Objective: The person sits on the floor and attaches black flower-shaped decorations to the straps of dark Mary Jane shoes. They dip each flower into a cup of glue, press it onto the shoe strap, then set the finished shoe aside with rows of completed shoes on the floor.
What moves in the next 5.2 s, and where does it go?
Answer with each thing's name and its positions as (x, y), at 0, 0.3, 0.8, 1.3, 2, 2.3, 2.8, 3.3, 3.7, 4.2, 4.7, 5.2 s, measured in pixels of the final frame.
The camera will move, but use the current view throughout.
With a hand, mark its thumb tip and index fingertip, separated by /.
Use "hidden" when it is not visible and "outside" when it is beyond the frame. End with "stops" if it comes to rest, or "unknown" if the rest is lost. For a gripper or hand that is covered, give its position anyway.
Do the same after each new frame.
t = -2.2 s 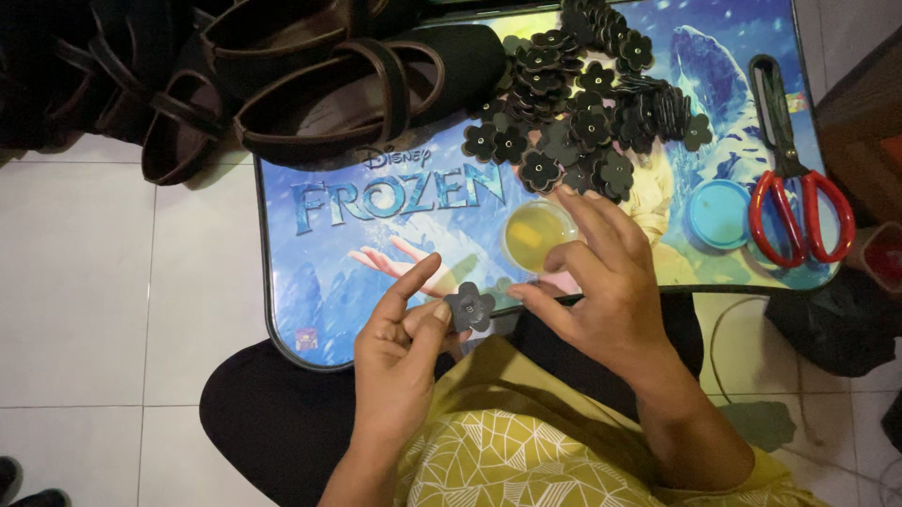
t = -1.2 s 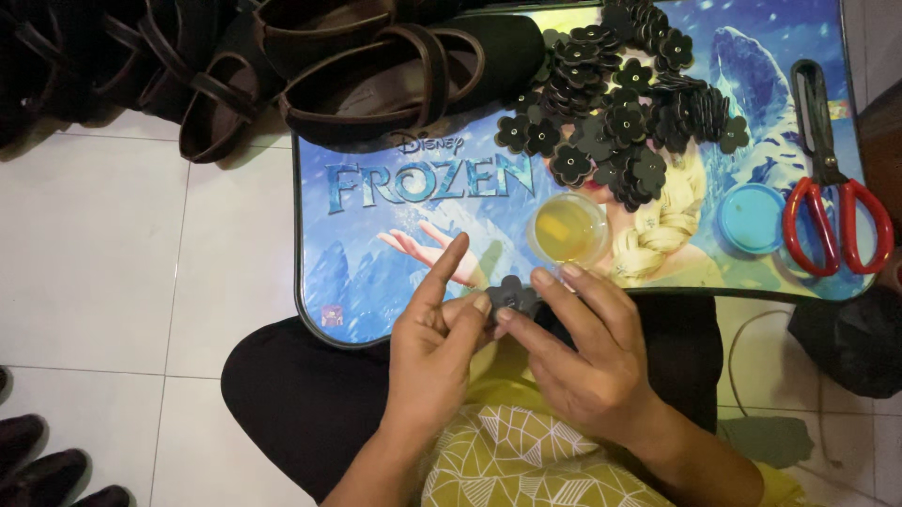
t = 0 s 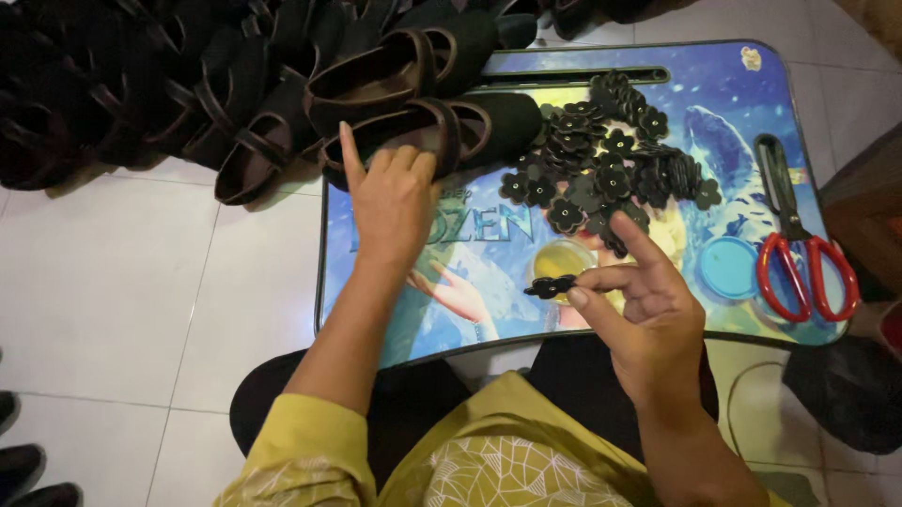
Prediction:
black Mary Jane shoe with brown trim: (440, 137) (390, 229) (374, 314) (372, 309) (376, 307) (383, 304) (378, 299) (398, 311) (286, 305) (391, 240) stops
black flower decoration: (550, 286) (507, 318) (386, 355) (367, 356) (367, 353) (366, 346) (363, 335) (381, 339) (330, 306) hidden hidden hidden
black flower decoration: hidden hidden hidden hidden hidden hidden hidden hidden hidden hidden (614, 284) (525, 339)
left hand: (439, 184)/(427, 159) (395, 279)/(367, 270) (380, 386)/(364, 338) (374, 373)/(366, 350) (372, 366)/(368, 360) (374, 355)/(356, 374) (373, 340)/(360, 350) (387, 347)/(367, 362) (308, 338)/(322, 318) (463, 253)/(437, 220) (574, 326)/(570, 291) (503, 343)/(506, 331)
right hand: (577, 298)/(619, 222) (533, 323)/(545, 238) (412, 351)/(409, 266) (400, 354)/(396, 268) (399, 354)/(390, 273) (396, 356)/(390, 275) (430, 344)/(435, 264) (484, 375)/(502, 299) (649, 266)/(696, 213) (630, 239)/(676, 179) (639, 299)/(713, 243) (550, 312)/(563, 273)

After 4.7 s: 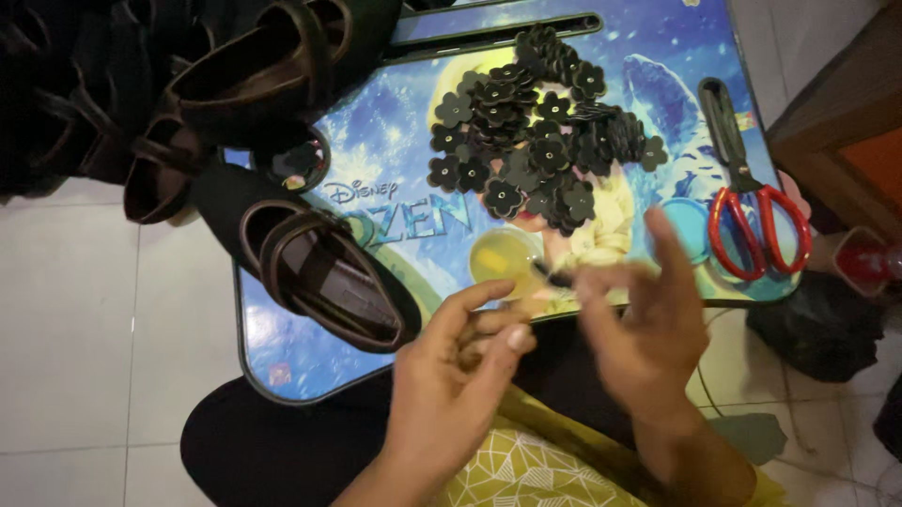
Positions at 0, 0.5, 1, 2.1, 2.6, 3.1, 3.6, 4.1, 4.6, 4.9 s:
black Mary Jane shoe with brown trim: (307, 256) (307, 256) (307, 256) (307, 256) (307, 256) (307, 256) (307, 256) (307, 256) (309, 285) (304, 357)
black flower decoration: (555, 275) (466, 349) (454, 351) (464, 369) (459, 371) (454, 375) (451, 406) (449, 344) (427, 345) (359, 394)
left hand: (511, 335)/(505, 293) (442, 358)/(445, 342) (434, 362)/(435, 338) (439, 376)/(428, 320) (430, 378)/(413, 321) (424, 389)/(406, 328) (417, 400)/(408, 336) (294, 359)/(271, 312) (288, 340)/(263, 301) (311, 418)/(284, 391)
right hand: (584, 287)/(655, 219) (491, 313)/(499, 269) (499, 322)/(515, 289) (506, 371)/(478, 354) (492, 394)/(458, 380) (482, 404)/(446, 394) (486, 390)/(471, 371) (474, 352)/(492, 279) (448, 346)/(459, 259) (384, 387)/(377, 299)

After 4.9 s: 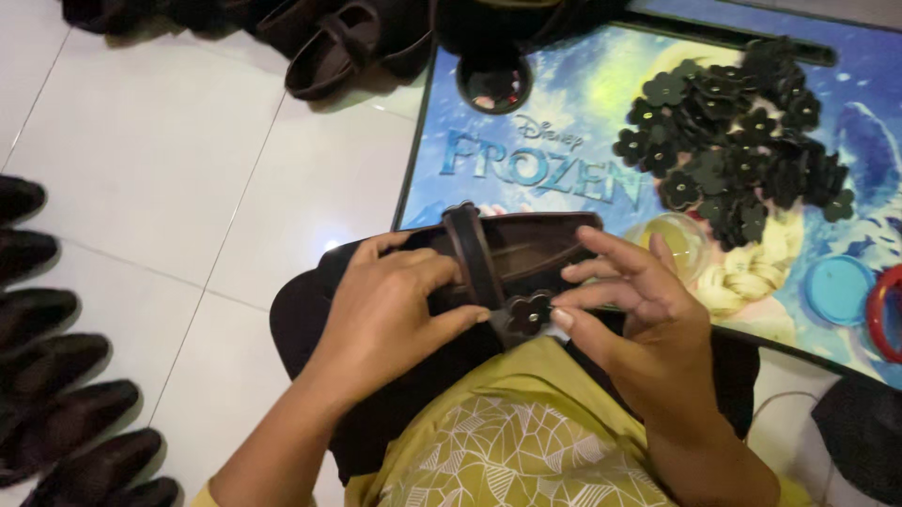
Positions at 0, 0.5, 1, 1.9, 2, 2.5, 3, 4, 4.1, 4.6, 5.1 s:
black Mary Jane shoe with brown trim: (472, 265) (466, 261) (465, 261) (465, 261) (467, 261) (466, 274) (475, 276) (476, 276) (476, 276) (475, 273) (452, 261)
black flower decoration: (461, 210) (449, 207) (448, 207) (449, 210) (450, 209) (457, 226) (460, 230) (460, 231) (460, 230) (462, 229) (443, 227)
black flower decoration: (530, 314) (488, 301) (486, 295) (480, 290) (481, 288) (484, 309) (487, 323) (485, 320) (485, 319) (486, 310) (494, 267)
left hand: (476, 319)/(457, 286) (482, 344)/(453, 297) (483, 315)/(457, 297) (484, 306)/(446, 305) (484, 305)/(448, 304) (489, 319)/(457, 318) (492, 335)/(471, 318) (490, 329)/(472, 320) (491, 328)/(474, 318) (489, 320)/(468, 314) (478, 309)/(445, 304)
right hand: (556, 317)/(586, 236) (512, 302)/(530, 232) (511, 299)/(525, 231) (509, 297)/(525, 231) (506, 296)/(523, 230) (545, 308)/(565, 248) (516, 342)/(544, 282) (511, 325)/(534, 275) (512, 324)/(534, 276) (550, 327)/(581, 269) (774, 256)/(863, 212)

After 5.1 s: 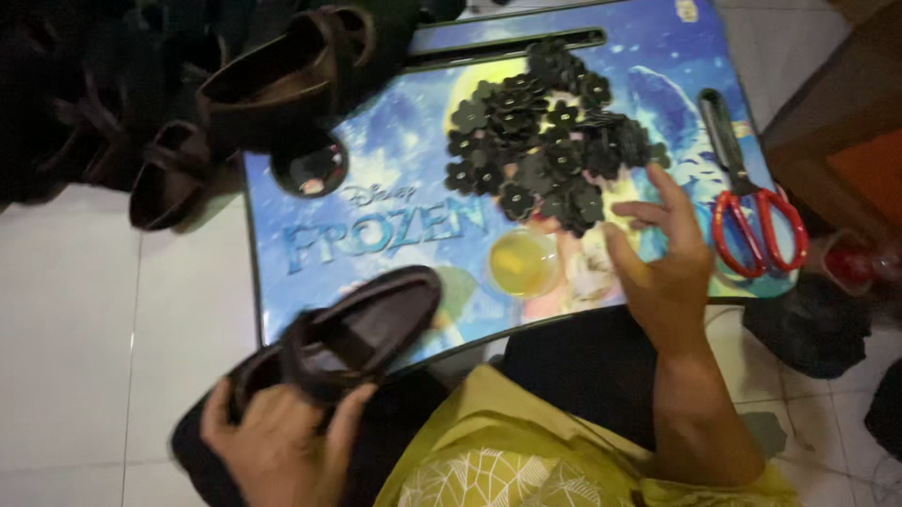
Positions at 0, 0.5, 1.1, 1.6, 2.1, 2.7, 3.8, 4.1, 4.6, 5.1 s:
black Mary Jane shoe with brown trim: (321, 352) (327, 283) (323, 289) stops
black flower decoration: (300, 321) (299, 245) stops
black flower decoration: (363, 341) (360, 303) (359, 320) stops
black flower decoration: hidden (595, 209) (569, 292) (462, 359) (454, 353) (470, 350) (456, 365) (456, 363) stops
left hand: (365, 387)/(328, 398) (367, 310)/(341, 317) (533, 373)/(528, 355) (455, 367)/(451, 351) (443, 363)/(432, 329) (452, 366)/(420, 308) (435, 376)/(408, 321) (435, 373)/(403, 319) stops
right hand: (608, 229)/(654, 168) (590, 223)/(629, 153) (600, 292)/(602, 226) (506, 311)/(519, 266) (519, 310)/(537, 281) (507, 373)/(490, 351) (515, 320)/(532, 285) (510, 317)/(537, 293) (505, 374)/(485, 357) (492, 378)/(453, 372)

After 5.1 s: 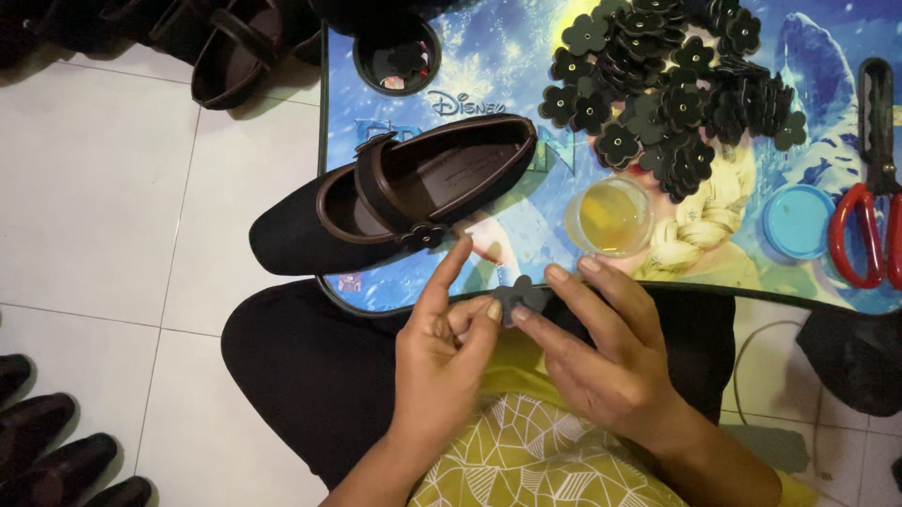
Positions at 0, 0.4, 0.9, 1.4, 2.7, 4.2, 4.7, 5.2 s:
black Mary Jane shoe with brown trim: (393, 196) (393, 196) (393, 196) (393, 196) (393, 189) (384, 179) (381, 189) (394, 193)
black flower decoration: (375, 142) (375, 142) (375, 142) (375, 142) (364, 122) (369, 132) (365, 139) (374, 146)
black flower decoration: (424, 237) (424, 237) (424, 237) (424, 237) (427, 213) (422, 233) (416, 240) (422, 244)
black flower decoration: (520, 299) (514, 300) (524, 330) (470, 257) (387, 188) (393, 206) (378, 211) (389, 212)
left hand: (494, 314)/(463, 244) (489, 314)/(455, 242) (497, 330)/(478, 255) (377, 268)/(350, 230) (369, 189)/(312, 95) (388, 188)/(344, 122) (389, 217)/(346, 142) (396, 220)/(348, 157)
right hand: (558, 328)/(523, 311) (560, 324)/(522, 307) (558, 310)/(569, 264) (506, 266)/(517, 172) (389, 166)/(315, 71) (389, 211)/(384, 74) (631, 167)/(769, 42) (694, 178)/(807, 92)

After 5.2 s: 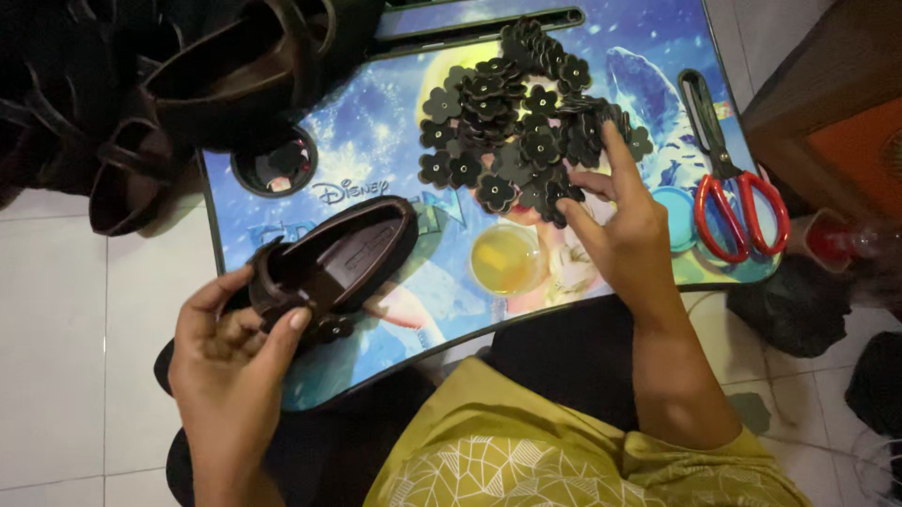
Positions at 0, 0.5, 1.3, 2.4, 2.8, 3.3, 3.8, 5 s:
black flower decoration: (564, 201) (527, 315) (431, 338) (453, 353) (452, 363) (441, 365) (434, 364) (307, 279)
left hand: (299, 315)/(241, 267) (465, 373)/(432, 329) (427, 354)/(422, 334) (432, 370)/(390, 306) (432, 376)/(386, 311) (415, 373)/(373, 310) (406, 369)/(371, 310) (238, 282)/(199, 242)
right hand: (563, 205)/(618, 123) (556, 303)/(582, 214) (505, 312)/(516, 269) (497, 362)/(465, 353) (484, 372)/(445, 359) (481, 378)/(444, 372) (498, 329)/(491, 312) (327, 267)/(306, 193)

